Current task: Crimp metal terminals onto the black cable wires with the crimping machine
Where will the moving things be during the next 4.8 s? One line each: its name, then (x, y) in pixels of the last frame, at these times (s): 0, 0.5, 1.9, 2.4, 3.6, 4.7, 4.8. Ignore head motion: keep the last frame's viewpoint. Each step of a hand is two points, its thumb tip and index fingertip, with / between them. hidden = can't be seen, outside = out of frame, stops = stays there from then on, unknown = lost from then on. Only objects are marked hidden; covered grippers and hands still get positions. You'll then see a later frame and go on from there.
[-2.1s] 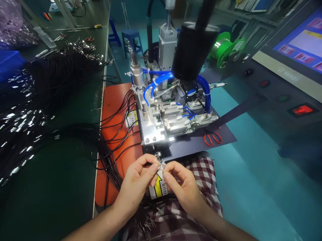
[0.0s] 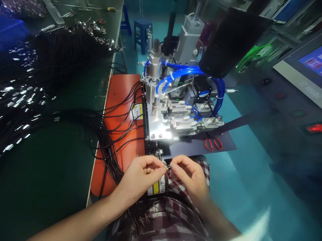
right hand: (171, 164)/(172, 170) (171, 166)/(171, 171) (170, 168)/(170, 172) (171, 167)/(170, 169) (173, 173)/(173, 176) (171, 167)/(169, 165) (170, 167)/(169, 166)

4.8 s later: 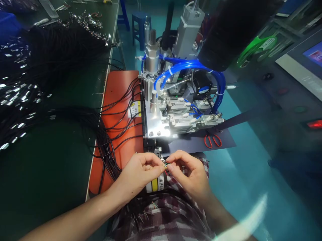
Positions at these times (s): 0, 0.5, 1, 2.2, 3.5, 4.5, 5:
left hand: (168, 167)/(164, 172) (169, 169)/(165, 172) (168, 169)/(164, 171) (165, 162)/(167, 159) (167, 165)/(162, 168) (166, 163)/(161, 169) (163, 163)/(166, 166)
right hand: (169, 165)/(167, 164) (167, 162)/(168, 166) (167, 164)/(169, 169) (165, 160)/(167, 168) (170, 164)/(169, 170) (165, 163)/(164, 165) (168, 156)/(169, 164)

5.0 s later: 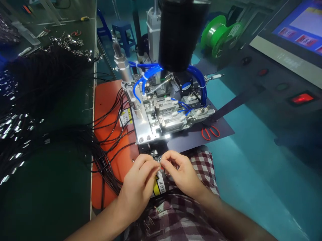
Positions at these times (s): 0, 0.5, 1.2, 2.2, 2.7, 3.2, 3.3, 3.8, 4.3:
black cable with stripped colored wires: (159, 164) (150, 157) (152, 154) (153, 153) (153, 154) (152, 153) (152, 153) (146, 156) (146, 156)
left hand: (157, 168)/(161, 170) (145, 160)/(146, 159) (138, 161)/(150, 153) (140, 159)/(151, 153) (141, 160)/(150, 154) (139, 160)/(149, 154) (138, 160)/(148, 154) (138, 161)/(143, 158) (138, 161)/(142, 162)
right hand: (163, 160)/(164, 168) (162, 149)/(163, 154) (158, 149)/(160, 154) (158, 148)/(161, 155) (159, 149)/(161, 155) (158, 149)/(160, 154) (160, 148)/(162, 153) (156, 152)/(154, 153) (158, 152)/(154, 152)

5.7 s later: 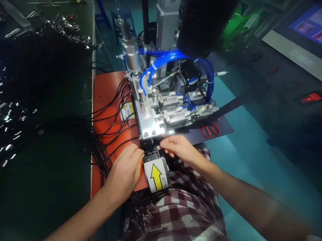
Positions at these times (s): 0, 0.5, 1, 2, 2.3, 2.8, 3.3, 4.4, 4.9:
black cable with stripped colored wires: (150, 151) (150, 151) (150, 151) (152, 150) (151, 150) (156, 148) (153, 149) (149, 151) hidden
left hand: (141, 155)/(145, 157) (143, 155)/(145, 158) (142, 155)/(145, 158) (139, 155)/(146, 151) (137, 161)/(144, 153) (145, 157)/(156, 149) (144, 160)/(150, 152) (124, 179)/(130, 159) (120, 171)/(131, 169)
right hand: (159, 143)/(164, 149) (160, 142)/(164, 150) (161, 147)/(164, 152) (160, 142)/(163, 149) (160, 142)/(162, 149) (160, 142)/(163, 148) (160, 144)/(163, 150) (174, 142)/(170, 148) (181, 146)/(181, 152)

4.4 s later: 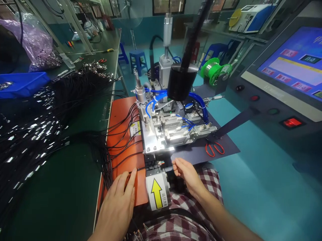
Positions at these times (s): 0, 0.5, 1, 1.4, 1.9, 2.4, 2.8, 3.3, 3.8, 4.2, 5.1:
black cable with stripped colored wires: hidden hidden (141, 217) (146, 201) (152, 184) (169, 172) (163, 172) (163, 171) (165, 172) (166, 173) (162, 173)
left hand: (129, 191)/(135, 171) (127, 181)/(136, 180) (120, 216)/(135, 214) (123, 190)/(138, 182) (134, 198)/(143, 190) (169, 177)/(174, 172) (165, 175)/(162, 179) (165, 173)/(161, 178) (166, 172)/(164, 176) (166, 172)/(166, 180) (167, 175)/(161, 180)
right hand: (175, 158)/(172, 164) (182, 163)/(182, 169) (177, 169)/(180, 180) (158, 204)/(156, 212) (184, 167)/(167, 180) (169, 174)/(166, 182) (174, 168)/(171, 178) (168, 169)/(170, 175) (167, 170)/(170, 177) (168, 168)/(170, 175) (163, 166)/(169, 173)

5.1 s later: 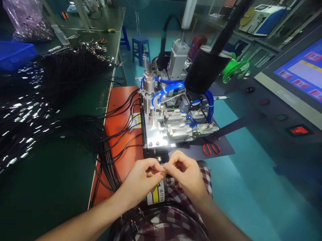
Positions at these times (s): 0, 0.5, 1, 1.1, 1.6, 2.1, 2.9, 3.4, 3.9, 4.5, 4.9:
black cable with stripped colored wires: (164, 169) (163, 164) (163, 164) (162, 164) (162, 166) (163, 165) (163, 167) (162, 166) (160, 157) stops
left hand: (170, 172)/(162, 176) (166, 164)/(160, 170) (165, 163)/(162, 167) (165, 163)/(164, 165) (165, 164)/(163, 169) (164, 162)/(161, 169) (165, 165)/(163, 166) (163, 166)/(162, 162) (152, 163)/(161, 159) (151, 165)/(160, 158) (148, 166)/(159, 158)
right hand: (165, 162)/(171, 170) (167, 163)/(168, 167) (165, 164)/(165, 170) (165, 165)/(165, 172) (163, 168)/(164, 174) (166, 164)/(166, 166) (164, 162)/(167, 170) (166, 161)/(168, 167) (164, 155)/(166, 160) stops

